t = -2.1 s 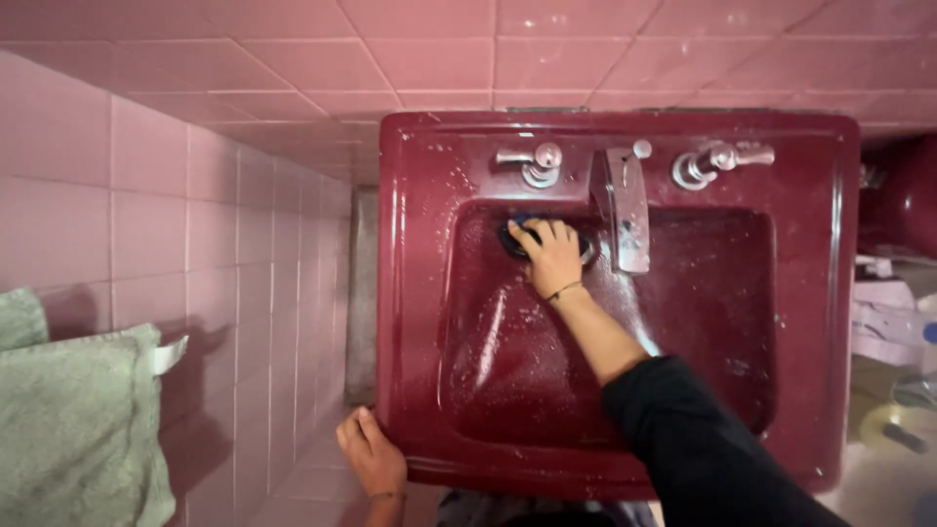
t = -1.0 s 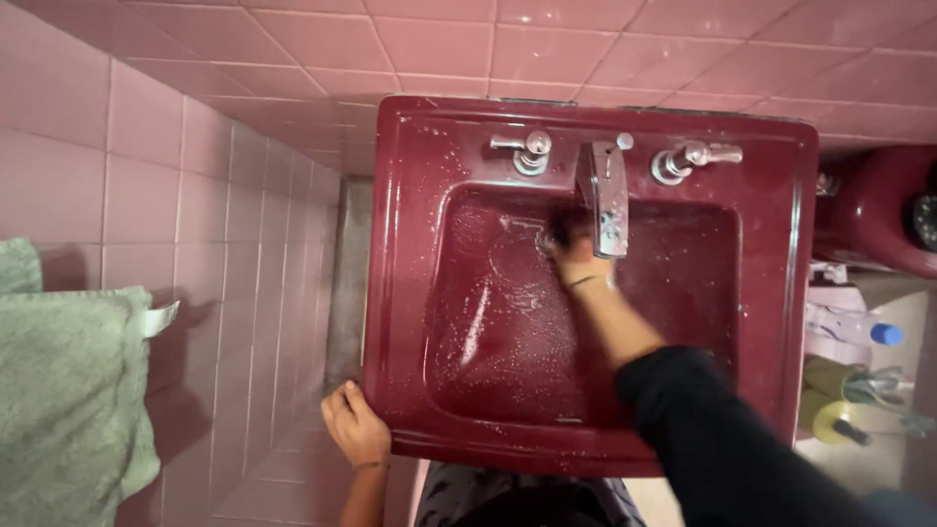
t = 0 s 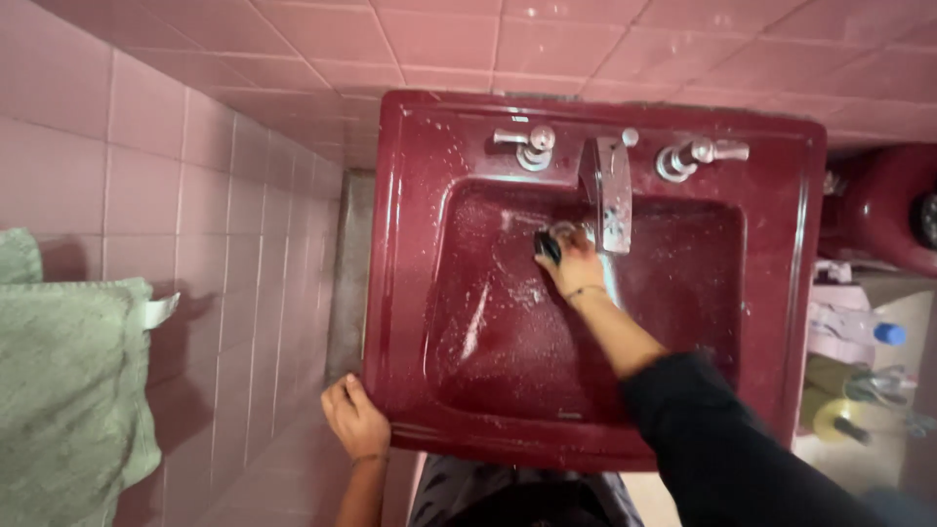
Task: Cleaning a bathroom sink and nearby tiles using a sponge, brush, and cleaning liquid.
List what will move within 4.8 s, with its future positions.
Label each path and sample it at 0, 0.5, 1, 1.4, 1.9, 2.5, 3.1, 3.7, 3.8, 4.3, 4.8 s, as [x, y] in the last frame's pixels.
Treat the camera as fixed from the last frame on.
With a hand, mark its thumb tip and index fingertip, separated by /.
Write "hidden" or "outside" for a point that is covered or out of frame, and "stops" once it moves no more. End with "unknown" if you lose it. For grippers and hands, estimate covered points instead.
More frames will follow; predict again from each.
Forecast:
black scrub brush with blue bristles: [553, 249] [597, 297] [734, 305] [752, 286] [687, 401] [665, 368] [668, 417] [624, 417] [674, 405] [627, 351] [695, 319]
right hand: [544, 259]/[566, 236] [590, 321]/[581, 286] [671, 315]/[663, 301] [686, 293]/[678, 273] [698, 409]/[683, 387] [692, 363]/[689, 339] [637, 425]/[638, 382] [613, 428]/[606, 389] [662, 422]/[647, 399] [644, 336]/[639, 315] [652, 320]/[647, 308]

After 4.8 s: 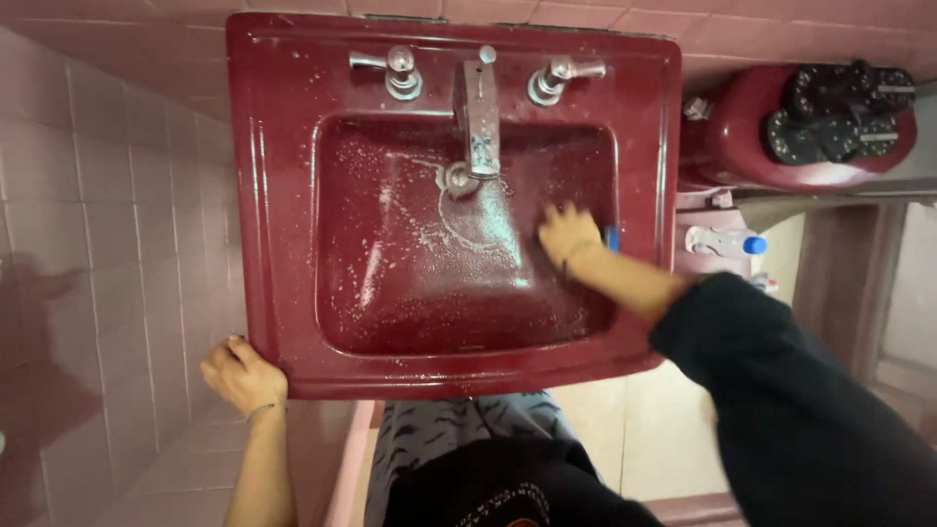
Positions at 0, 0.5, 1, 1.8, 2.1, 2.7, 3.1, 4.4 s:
black scrub brush with blue bristles: [597, 240] [563, 252] [519, 316] [578, 222] [592, 204] [581, 170] [573, 157] [566, 142]
left hand: [234, 337]/[235, 340] [239, 334]/[236, 340] [234, 339]/[235, 343] [235, 340]/[235, 344] [237, 341]/[236, 345] [236, 339]/[232, 345] [239, 344]/[228, 349] [486, 169]/[504, 180]
right hand: [558, 246]/[554, 235] [548, 262]/[547, 243] [517, 341]/[492, 311] [538, 229]/[525, 211] [543, 218]/[539, 207] [565, 202]/[545, 187] [557, 197]/[557, 185] [710, 239]/[709, 220]

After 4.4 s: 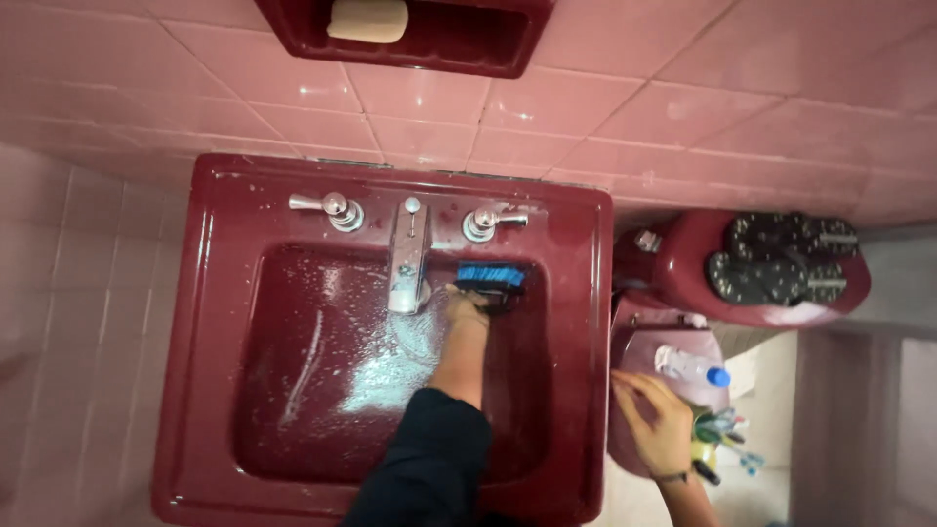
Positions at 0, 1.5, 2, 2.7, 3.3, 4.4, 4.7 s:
black scrub brush with blue bristles: [489, 283] [484, 293] [508, 293] [531, 294] [549, 303] [450, 296] [453, 294]
left hand: [448, 278]/[463, 290] [438, 262]/[450, 278] [476, 262]/[480, 281] [492, 265]/[503, 280] [519, 260]/[528, 279] [468, 274]/[459, 274] [460, 313]/[469, 303]
right hand: [620, 391]/[619, 372] [601, 346]/[620, 318] [587, 316]/[608, 295] [588, 319]/[606, 301] stops

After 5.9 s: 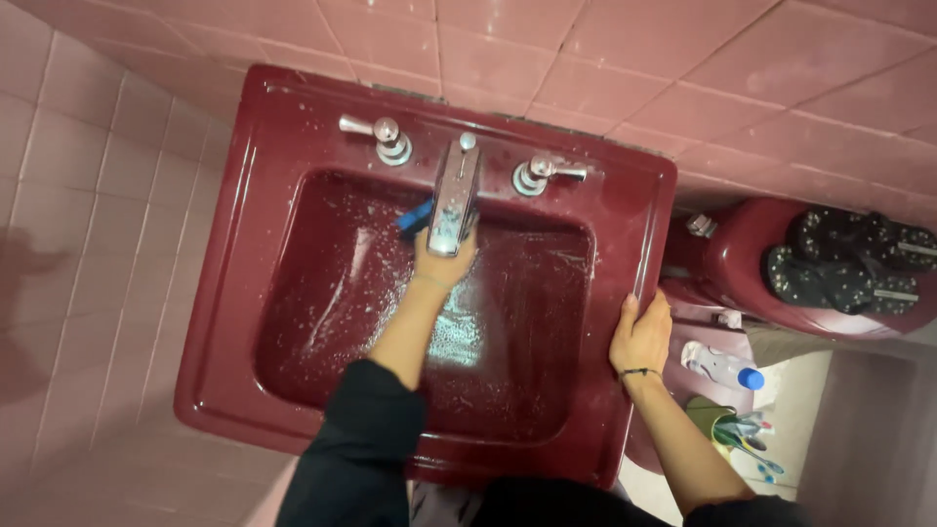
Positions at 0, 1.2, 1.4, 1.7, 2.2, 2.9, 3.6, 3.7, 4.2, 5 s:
black scrub brush with blue bristles: [429, 220] [423, 243] [434, 271] [454, 258] [462, 261] [527, 261] [416, 264] [405, 269] [454, 241] [425, 208]
left hand: [474, 229]/[476, 226] [426, 223]/[423, 230] [446, 239]/[440, 238] [398, 234]/[409, 249] [447, 222]/[465, 221] [499, 234]/[509, 240] [380, 229]/[387, 246] [379, 226]/[387, 249] [481, 228]/[462, 217] [497, 256]/[494, 252]

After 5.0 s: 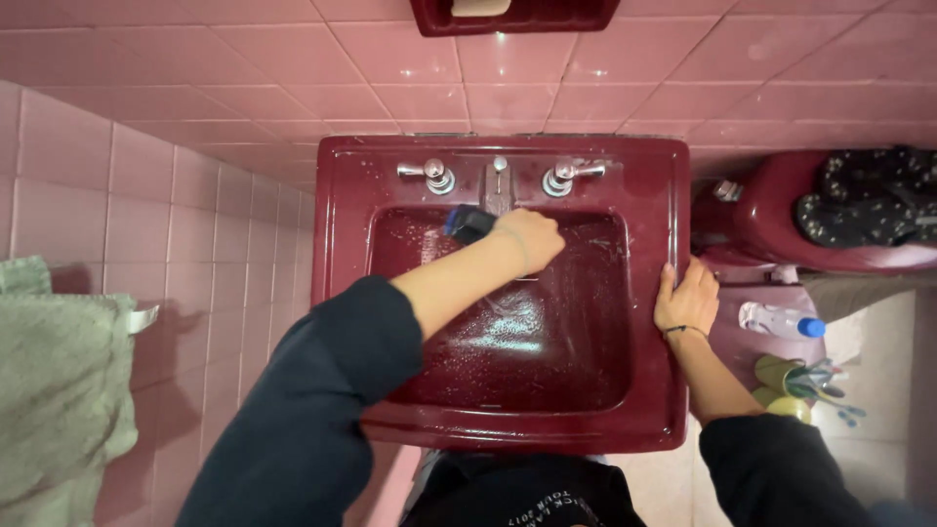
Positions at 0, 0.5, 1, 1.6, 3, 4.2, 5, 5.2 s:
black scrub brush with blue bristles: [474, 224] [478, 306] [539, 331] [514, 296] [466, 207] [537, 196] [547, 212] [567, 223]
left hand: [542, 254]/[538, 252] [497, 306]/[491, 295] [500, 353]/[511, 336] [386, 361]/[395, 356] [370, 366]/[376, 358] [390, 346]/[397, 340] [379, 353]/[388, 348] [379, 360]/[388, 354]
right hand: [667, 267]/[692, 257] [544, 346]/[556, 315] [542, 355]/[538, 342] [481, 320]/[494, 312] [473, 223]/[476, 199] [527, 172]/[550, 165] [542, 230]/[546, 202] [548, 232]/[551, 207]

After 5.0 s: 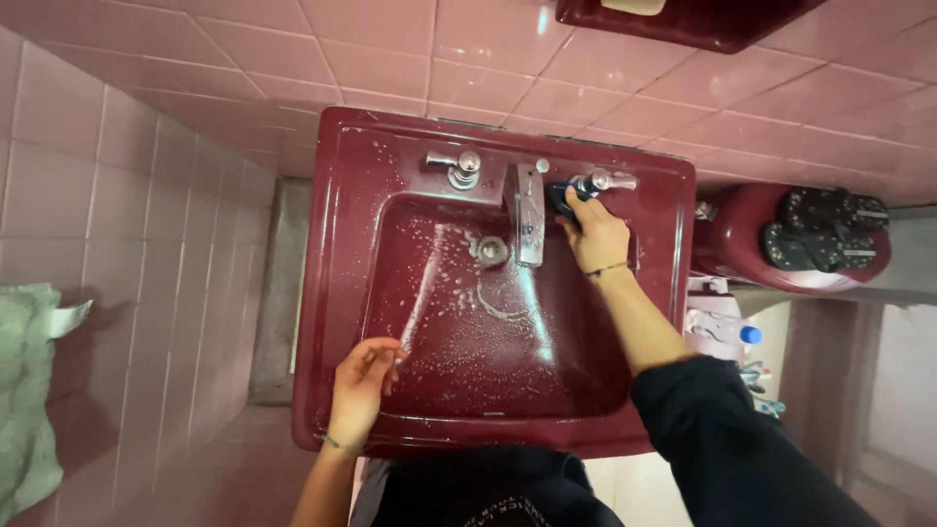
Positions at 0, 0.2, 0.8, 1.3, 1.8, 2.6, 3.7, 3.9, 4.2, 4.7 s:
black scrub brush with blue bristles: [568, 201] [586, 212] [608, 217] [560, 287] [507, 285] [564, 210] [599, 211] [624, 196] [607, 169] [640, 173]
chrome faucet lever handle: [460, 161] [460, 161] [460, 161] [460, 161] [449, 163] [437, 168] [438, 164] [445, 159] stops
left hand: [387, 351]/[396, 345] [388, 359]/[397, 352] [412, 346]/[422, 341] [425, 182]/[430, 145] [457, 170]/[452, 173] [429, 174]/[425, 165] [431, 170]/[425, 161] [436, 170]/[432, 137] [411, 271]/[389, 244] [419, 322]/[412, 300]
right hand: [560, 219]/[569, 191] [565, 222]/[572, 196] [593, 239]/[580, 205] [564, 273]/[578, 263] [521, 262]/[497, 269] [555, 229]/[553, 219] [592, 227]/[610, 207] [616, 212]/[637, 180] [608, 164]/[619, 156] [635, 163]/[635, 147]

